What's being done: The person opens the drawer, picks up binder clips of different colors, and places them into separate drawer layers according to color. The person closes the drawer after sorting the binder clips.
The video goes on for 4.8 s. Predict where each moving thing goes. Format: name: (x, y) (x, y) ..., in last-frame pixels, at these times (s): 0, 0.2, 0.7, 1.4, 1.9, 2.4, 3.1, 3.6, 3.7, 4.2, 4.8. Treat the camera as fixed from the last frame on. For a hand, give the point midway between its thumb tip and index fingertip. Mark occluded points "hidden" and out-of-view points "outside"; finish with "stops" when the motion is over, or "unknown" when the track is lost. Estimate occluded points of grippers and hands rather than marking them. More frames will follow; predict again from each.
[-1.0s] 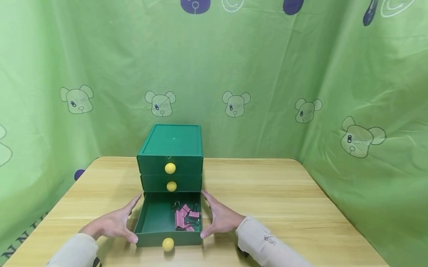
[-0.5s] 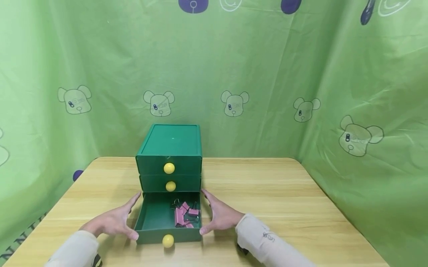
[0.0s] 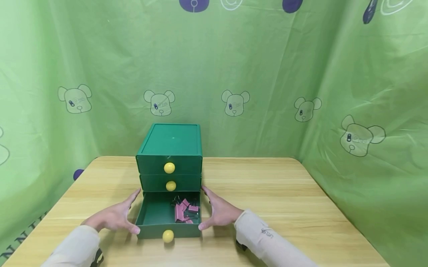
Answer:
green drawer with yellow knob: (169, 223) (169, 222) (170, 218) (170, 216) (170, 213) (171, 210) (171, 207) (171, 205) stops
left hand: (152, 207) (152, 205) (153, 202) (154, 199) (155, 196) (155, 194) (157, 190) (158, 188) stops
right hand: (210, 203) (211, 202) (211, 199) (210, 196) (210, 193) (209, 191) (209, 187) (209, 185) (209, 185) (209, 183) (209, 181)

